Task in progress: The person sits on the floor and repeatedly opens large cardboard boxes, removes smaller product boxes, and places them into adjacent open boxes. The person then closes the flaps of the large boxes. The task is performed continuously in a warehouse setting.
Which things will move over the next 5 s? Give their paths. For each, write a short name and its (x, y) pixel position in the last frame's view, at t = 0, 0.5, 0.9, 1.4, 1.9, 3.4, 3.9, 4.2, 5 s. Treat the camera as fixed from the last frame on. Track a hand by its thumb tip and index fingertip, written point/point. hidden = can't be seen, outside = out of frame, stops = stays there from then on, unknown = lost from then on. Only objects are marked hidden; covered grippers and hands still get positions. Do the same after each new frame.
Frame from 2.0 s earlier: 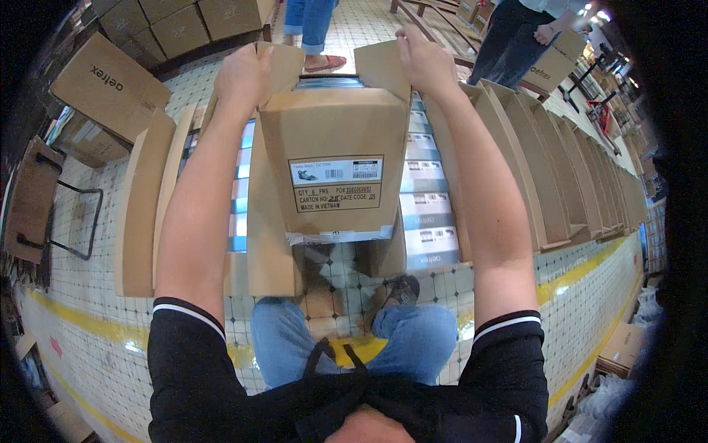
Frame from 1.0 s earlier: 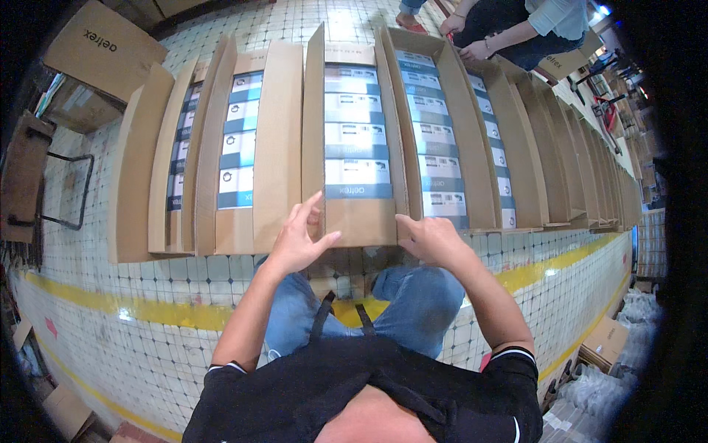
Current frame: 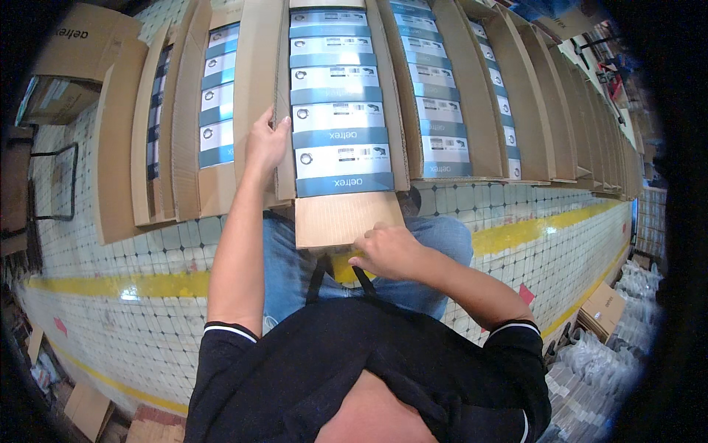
cardboard carton of shoe boxes: (337, 109) (338, 98) (335, 89) (333, 73) (338, 60) (321, 85) stops
left hand: (287, 120)/(277, 106) (287, 120)/(275, 113) (289, 126)/(278, 122) (286, 129)/(276, 126) (284, 127)/(276, 126) (193, 180)/(187, 159) stops
right hand: (353, 264)/(366, 250) (360, 183)/(358, 175) outside/(338, 6) outside outside (236, 223)/(229, 200) (238, 215)/(242, 186) (235, 222)/(240, 198) (235, 221)/(242, 202)

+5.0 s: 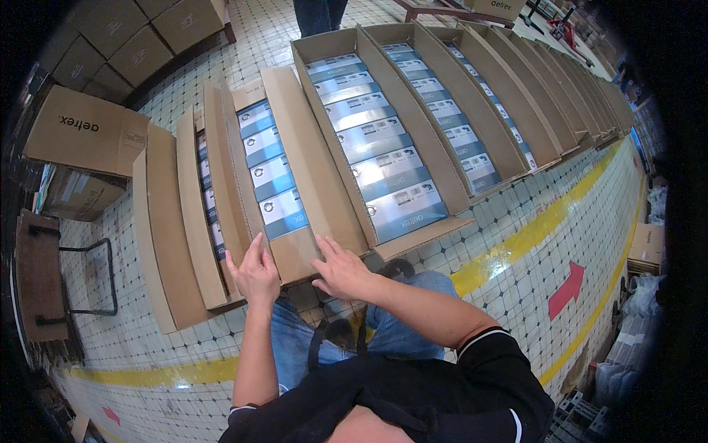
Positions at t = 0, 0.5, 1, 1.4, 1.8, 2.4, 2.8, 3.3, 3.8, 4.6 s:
cardboard carton of shoe boxes: (272, 172) (272, 172) (277, 176) (280, 174) (283, 159) (281, 124) (274, 143) (281, 150) (281, 173) (286, 168)
left hand: (266, 251)/(260, 235) (270, 251)/(259, 233) (269, 253)/(255, 231) (289, 280)/(264, 265) (193, 151)/(188, 143) (164, 75)/(162, 76) (218, 171)/(207, 150) (251, 195)/(239, 195) stops
right hand: (317, 283)/(319, 264) (316, 284)/(318, 263) (333, 272)/(332, 256) (355, 255)/(350, 246) (316, 86)/(314, 77) (279, 5)/outside (324, 128)/(316, 116) (285, 212)/(294, 192) (312, 281)/(321, 271) (342, 178)/(336, 149)

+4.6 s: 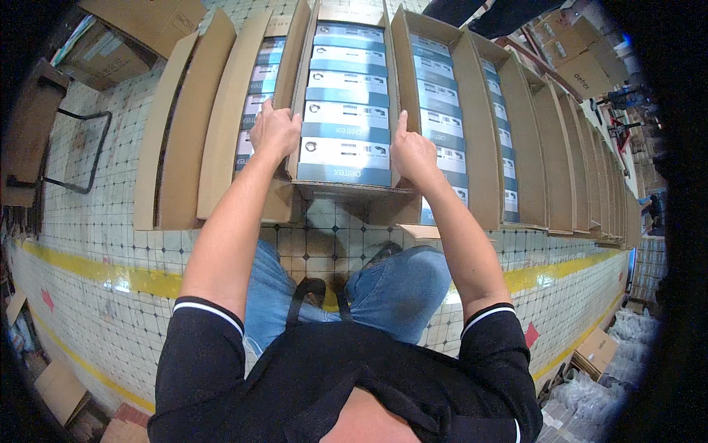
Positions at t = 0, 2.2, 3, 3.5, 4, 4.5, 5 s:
cardboard carton of shoe boxes: (346, 111) (347, 98) (331, 113) stops
cardboard carton of shoe boxes: (254, 109) (254, 109) (276, 113) (246, 91) (256, 70) (272, 65) (258, 123)
left hand: (297, 118)/(287, 118) (292, 176)/(282, 175) (244, 214)/(226, 182) (184, 28)/(181, 33) (202, 24)/(199, 26) (233, 107)/(229, 114) (203, 213)/(195, 218)
right hand: (397, 147)/(404, 118) (264, 19)/(268, 31) (286, 209)/(293, 187) (274, 6)/(295, 9) (293, 13)/(319, 9) (289, 106)/(302, 100) (292, 225)/(305, 222)

